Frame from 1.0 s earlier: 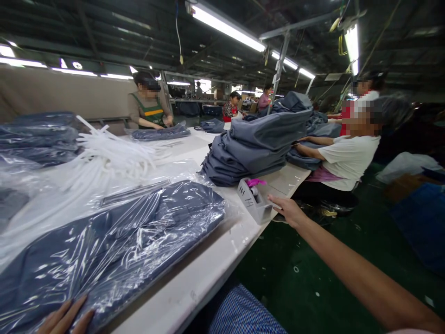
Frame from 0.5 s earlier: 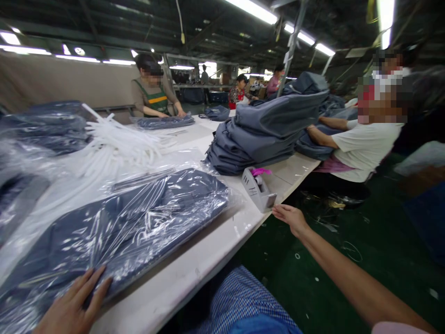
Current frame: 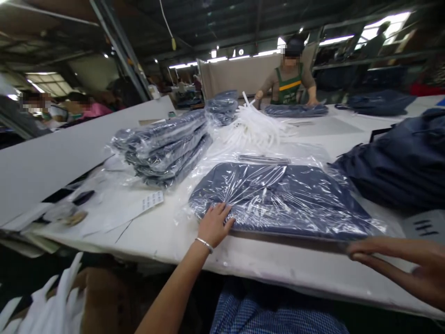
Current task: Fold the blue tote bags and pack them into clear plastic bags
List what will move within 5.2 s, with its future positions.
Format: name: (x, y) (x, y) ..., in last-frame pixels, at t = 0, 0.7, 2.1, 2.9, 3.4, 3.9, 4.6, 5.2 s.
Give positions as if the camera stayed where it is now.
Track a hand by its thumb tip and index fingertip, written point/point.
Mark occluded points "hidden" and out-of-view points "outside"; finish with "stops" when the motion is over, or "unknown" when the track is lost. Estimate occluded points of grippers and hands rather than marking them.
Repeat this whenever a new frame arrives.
blue tote bag in clear plastic: (278, 198) (278, 198) (278, 198) (271, 186) (258, 134) (287, 207) stops
white barcode label sheet: (139, 208) (139, 208) (139, 208) (139, 208) (139, 208) (139, 208) (139, 208) (153, 205)
left hand: (234, 218)/(232, 206) (237, 219)/(234, 207) (225, 205)/(225, 196) (249, 206)/(261, 196) (212, 133)/(215, 139) (248, 222)/(256, 219) (152, 203)/(150, 199) (154, 214)/(151, 212)
right hand: (361, 262)/(355, 250) (214, 206)/(219, 205) (289, 240)/(291, 243) (281, 206)/(287, 203) (356, 114)/(351, 110) (283, 168)/(291, 169) (214, 249)/(208, 253) (200, 252)/(196, 258)

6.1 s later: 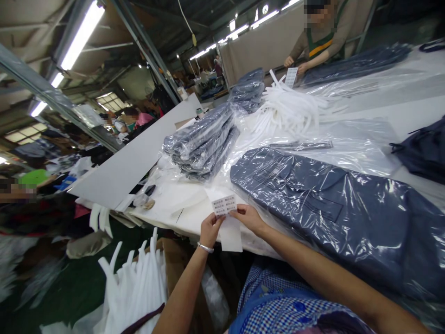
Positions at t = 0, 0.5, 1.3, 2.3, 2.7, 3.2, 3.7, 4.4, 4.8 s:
white barcode label sheet: (228, 221) (240, 229) (229, 220) (225, 225) (226, 227) (227, 225) (214, 212) (213, 214) (210, 213)
left hand: (224, 217)/(223, 215) (207, 194)/(205, 189) (215, 198)/(214, 194) (227, 210)/(228, 200) (227, 211)/(229, 199) (227, 209)/(222, 196) (202, 198)/(197, 197) (214, 207)/(215, 197) (215, 208)/(217, 199)
right hand: (230, 213)/(227, 211) (239, 215)/(236, 215) (231, 212)/(233, 197) (226, 212)/(225, 211) (226, 213)/(224, 212) (226, 213)/(225, 213) (218, 206)/(217, 206) (220, 197)/(224, 192) (219, 200)/(221, 194)

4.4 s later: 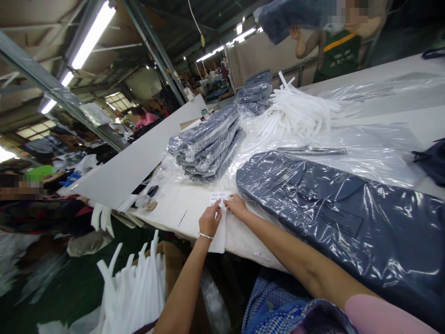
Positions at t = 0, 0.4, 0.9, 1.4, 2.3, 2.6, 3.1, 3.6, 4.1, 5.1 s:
blue tote bag in clear plastic: (337, 212) (337, 212) (337, 212) (337, 212) (367, 225) (375, 227) (337, 214) (329, 212) (351, 225) (351, 222)
small barcode sticker: hidden hidden hidden hidden (278, 158) (318, 173) (271, 167) (248, 164) (237, 202) (357, 226)
left hand: (218, 211)/(220, 201) (219, 213)/(222, 203) (220, 214)/(221, 204) (215, 205)/(213, 201) (278, 165)/(281, 157) (314, 166)/(309, 157) (270, 164)/(265, 156) (250, 163)/(245, 160) (239, 195)/(235, 193) (336, 239)/(369, 240)
right hand: (224, 201)/(229, 196) (223, 204)/(226, 197) (226, 204)/(229, 196) (234, 202)/(236, 195) (258, 241)/(264, 209) (368, 237)/(354, 222) outside (442, 258)/outside outside (370, 230)/(354, 225)

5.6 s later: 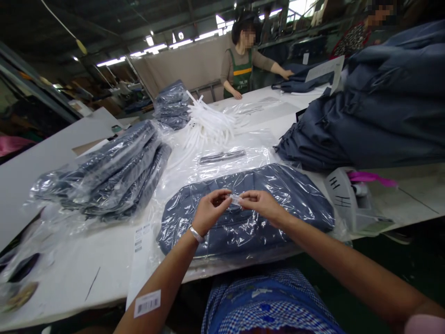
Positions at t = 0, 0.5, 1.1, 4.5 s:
blue tote bag in clear plastic: (247, 212) (247, 212) (247, 212) (64, 154)
left hand: (233, 199)/(231, 193) (230, 194)/(229, 196) (228, 196)/(227, 198) (24, 182)/outside
right hand: (238, 202)/(237, 199) (236, 194)/(237, 195) (238, 195)/(235, 191) (192, 180)/(190, 180)

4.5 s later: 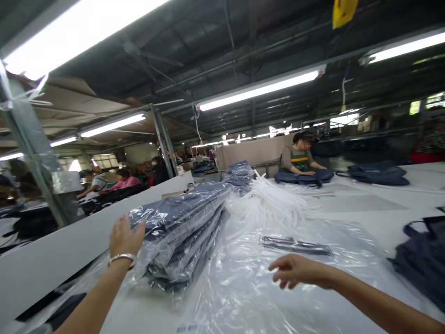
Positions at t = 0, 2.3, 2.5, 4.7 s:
right hand: (278, 277)/(269, 272) outside unknown

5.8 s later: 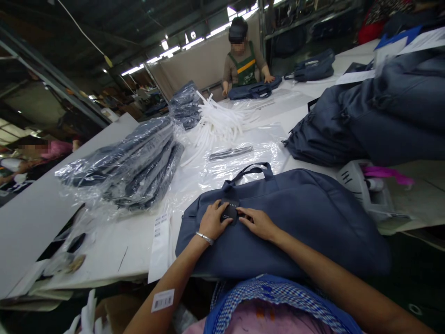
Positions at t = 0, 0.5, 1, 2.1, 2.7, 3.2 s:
blue tote bag with handles: (278, 223) (278, 223) (278, 223) (254, 241) (257, 223) (260, 13)
left hand: (228, 222)/(228, 206) (231, 223)/(230, 209) (234, 223)/(231, 209) (256, 240)/(259, 224) (252, 223)/(255, 207) (205, 173)/(238, 155)
right hand: (242, 222)/(236, 212) (250, 178)/(243, 169) (250, 219)/(245, 214) (292, 262)/(278, 260) (274, 241)/(268, 233) (237, 199)/(241, 180)

